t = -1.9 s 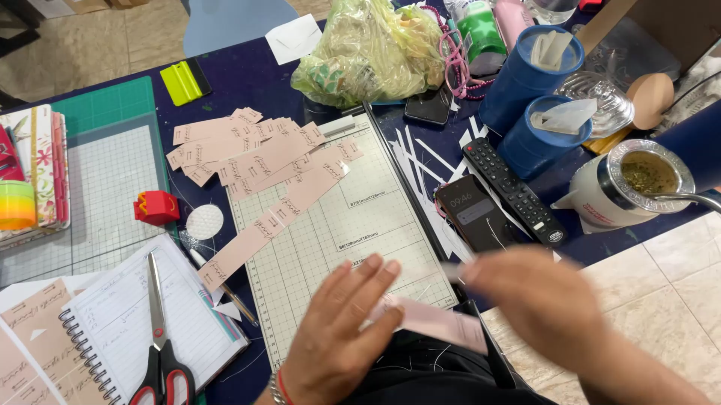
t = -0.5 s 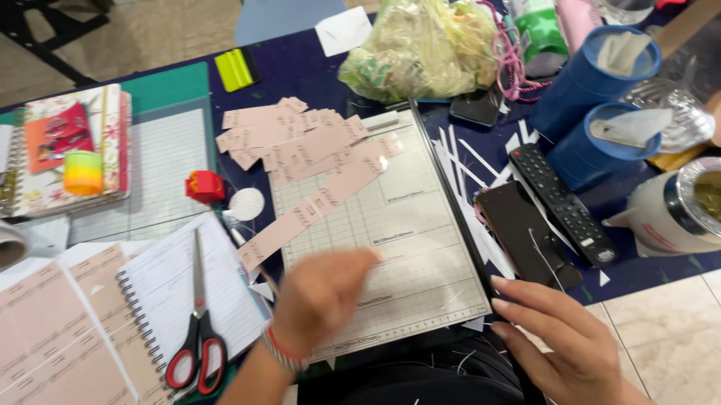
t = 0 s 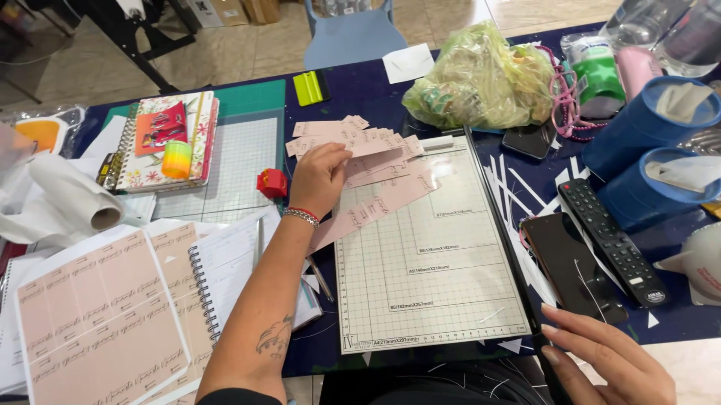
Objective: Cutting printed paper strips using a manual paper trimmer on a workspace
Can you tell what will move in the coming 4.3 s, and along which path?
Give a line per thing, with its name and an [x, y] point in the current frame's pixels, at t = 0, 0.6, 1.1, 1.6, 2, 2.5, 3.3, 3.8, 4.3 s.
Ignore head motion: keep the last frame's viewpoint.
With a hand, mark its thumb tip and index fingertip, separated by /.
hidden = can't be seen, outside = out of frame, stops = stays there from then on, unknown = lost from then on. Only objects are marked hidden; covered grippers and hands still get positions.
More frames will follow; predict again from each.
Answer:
black paper trimmer blade arm: [539, 332] [539, 332] [539, 332] [539, 332] [539, 332] [554, 340] [543, 335] stops
short pink printed label: [366, 145] [343, 118] [340, 128] [369, 175] stops
short pink printed label: [380, 162] [380, 162] [381, 161] [461, 197] [465, 250] [457, 256] stops
left hand: [339, 164]/[351, 156] [317, 142]/[321, 132] [318, 148]/[323, 135] [433, 206]/[431, 176] [450, 242]/[461, 234] [507, 302]/[493, 257] stops
right hand: [546, 346]/[544, 330] [477, 199]/[469, 182] [425, 151]/[413, 127] [464, 242]/[465, 220] [547, 378]/[548, 320] outside/[555, 328] [546, 389]/[551, 326] [548, 388]/[551, 327] [545, 385]/[547, 334]

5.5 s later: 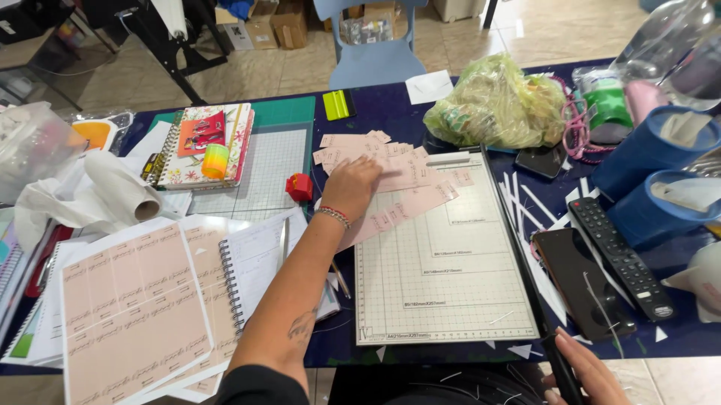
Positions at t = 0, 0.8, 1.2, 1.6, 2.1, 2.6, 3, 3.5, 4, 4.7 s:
black paper trimmer blade arm: [549, 340] [593, 298] [593, 291] [594, 294] [573, 312] [552, 339] stops
short pink printed label: [385, 165] [365, 173] stops
long pink printed strip: [394, 211] [472, 271] [451, 272] [451, 272] [479, 264] [495, 252] stops
left hand: [376, 177]/[380, 176] [437, 262]/[442, 253] [557, 290]/[558, 260] [524, 365]/[506, 362] [498, 325]/[472, 269] [528, 309]/[502, 255] stops
right hand: [545, 394]/[557, 339] [626, 393]/[646, 310] [625, 363]/[645, 301] [608, 363]/[638, 303] outside/[609, 335] [567, 399]/[564, 338] [564, 399]/[563, 339] [564, 399]/[562, 341] [565, 400]/[562, 341] [574, 393]/[570, 345]

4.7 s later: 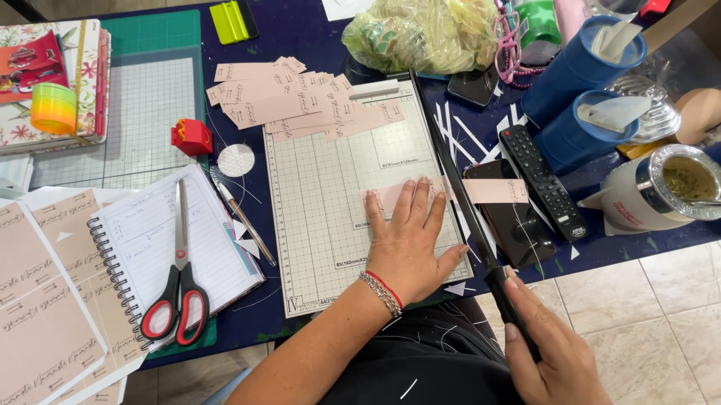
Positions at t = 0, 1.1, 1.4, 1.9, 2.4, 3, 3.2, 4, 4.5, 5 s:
black paper trimmer blade arm: [496, 278] [487, 278] [497, 275] [486, 281] [514, 265] [531, 241] [531, 241] [517, 250] [499, 274] [493, 277]
long pink printed strip: [435, 192] [436, 192] [411, 197] [408, 196] [411, 212] [413, 244] [413, 244] [418, 213] [437, 194] [437, 194]
left hand: [469, 246]/[441, 192] [471, 246]/[444, 191] [474, 249]/[444, 189] [460, 247]/[445, 194] [448, 262]/[446, 238] [449, 150]/[429, 142] [463, 163]/[468, 171] [423, 225]/[413, 179] [448, 214]/[435, 164] [445, 214]/[434, 162]
right hand: [512, 327]/[510, 282] [501, 329]/[499, 286] [513, 329]/[510, 284] [498, 328]/[496, 286] [524, 335]/[537, 298] [527, 304]/[590, 278] [531, 305]/[592, 277] [527, 305]/[552, 285] [513, 326]/[513, 299] [506, 327]/[504, 302]

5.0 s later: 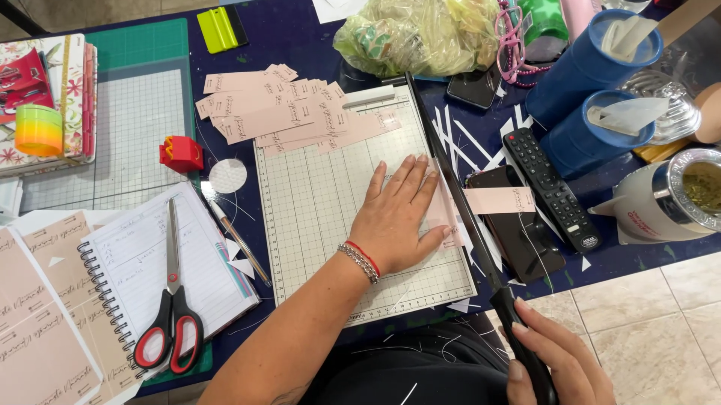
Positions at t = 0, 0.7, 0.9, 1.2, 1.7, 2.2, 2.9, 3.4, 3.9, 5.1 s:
black paper trimmer blade arm: [501, 298] [501, 299] [501, 299] [501, 299] [499, 299] [498, 299] [488, 300] [485, 294] stops
long pink printed strip: [439, 208] [438, 207] [438, 207] [438, 207] [437, 208] [436, 208] [444, 206] [401, 205] [364, 259] [307, 110]
short pink printed label: [497, 200] [497, 200] [497, 200] [497, 200] [497, 200] [497, 200] [497, 200] [489, 201] [516, 179] [544, 235]
left hand: [449, 227]/[436, 172] [450, 227]/[436, 171] [450, 227]/[436, 171] [449, 227]/[436, 172] [449, 227]/[436, 171] [455, 235]/[436, 170] [454, 234]/[437, 172] [418, 217]/[390, 172] [371, 326]/[347, 246] [307, 130]/[317, 94]
right hand: [517, 357]/[513, 329] [517, 357]/[513, 329] [518, 358]/[514, 330] [518, 356]/[513, 328] [516, 356]/[513, 328] [516, 354]/[510, 329] [493, 353]/[501, 330] [490, 226]/[489, 192] [543, 187]/[524, 174] [543, 256]/[533, 266]

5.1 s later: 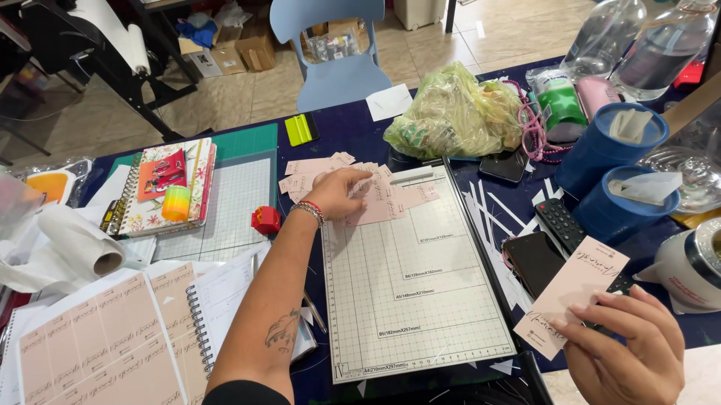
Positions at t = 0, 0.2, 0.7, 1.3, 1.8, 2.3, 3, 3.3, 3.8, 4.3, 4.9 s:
short pink printed label: [571, 297] [566, 296] [557, 292] [553, 292] stops
left hand: [361, 204]/[371, 176] [370, 192]/[368, 182] [362, 165]/[363, 165] [366, 193]/[364, 189] [367, 181]/[364, 184] [367, 192]/[365, 190] [354, 176]/[358, 185] [371, 197]/[370, 194] [370, 183]/[366, 184] [373, 188]/[368, 186] [373, 192]/[368, 170]
right hand: [571, 316]/[562, 326] [564, 319]/[560, 321] [557, 312]/[552, 318] [553, 310]/[548, 317] [556, 311]/[548, 316] [554, 317]/[549, 321] [554, 314]/[549, 322] [552, 318]/[546, 322] [559, 314]/[546, 318] stops

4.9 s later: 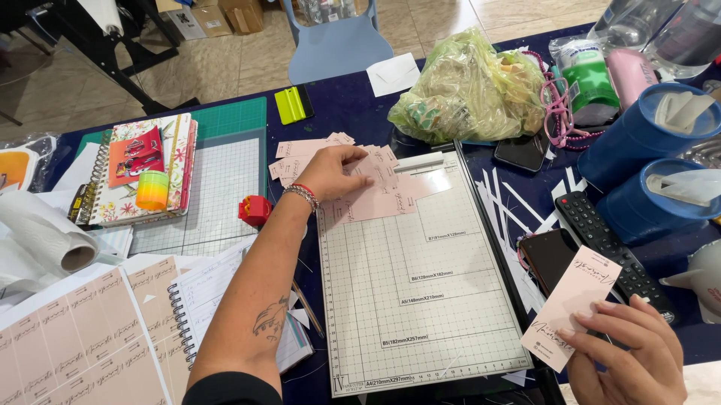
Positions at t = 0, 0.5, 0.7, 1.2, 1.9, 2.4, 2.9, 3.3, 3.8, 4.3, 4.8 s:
long pink printed strip: [365, 169] [365, 165] [366, 167] [335, 182] [335, 182] [335, 182] [335, 182] [335, 182] [329, 183] [310, 159] [352, 177]
short pink printed label: [571, 308] [572, 308] [573, 309] [592, 306] [575, 323] [530, 294] [522, 298] [485, 313] [390, 232] [395, 219] [395, 219]
short pink printed label: hidden hidden hidden [372, 207] [372, 207] [372, 207] [372, 207] [372, 207] [372, 207] [361, 177] [410, 139]
left hand: [372, 181]/[366, 155] [360, 148]/[362, 157] [360, 144]/[365, 150] [323, 201]/[321, 208] [390, 394]/[383, 395] [379, 338]/[387, 318] [433, 353]/[442, 325] [444, 354]/[455, 331] [305, 202]/[288, 176] [292, 178]/[286, 169] [326, 192]/[320, 183]
right hand: [578, 327]/[568, 333] [579, 330]/[570, 335] [581, 329]/[572, 335] [599, 323]/[583, 339] [577, 351]/[577, 372] [528, 324]/[524, 336] [520, 333]/[521, 346] [504, 331]/[485, 341] [381, 246]/[384, 237] [385, 182]/[373, 158] [428, 184]/[436, 160]

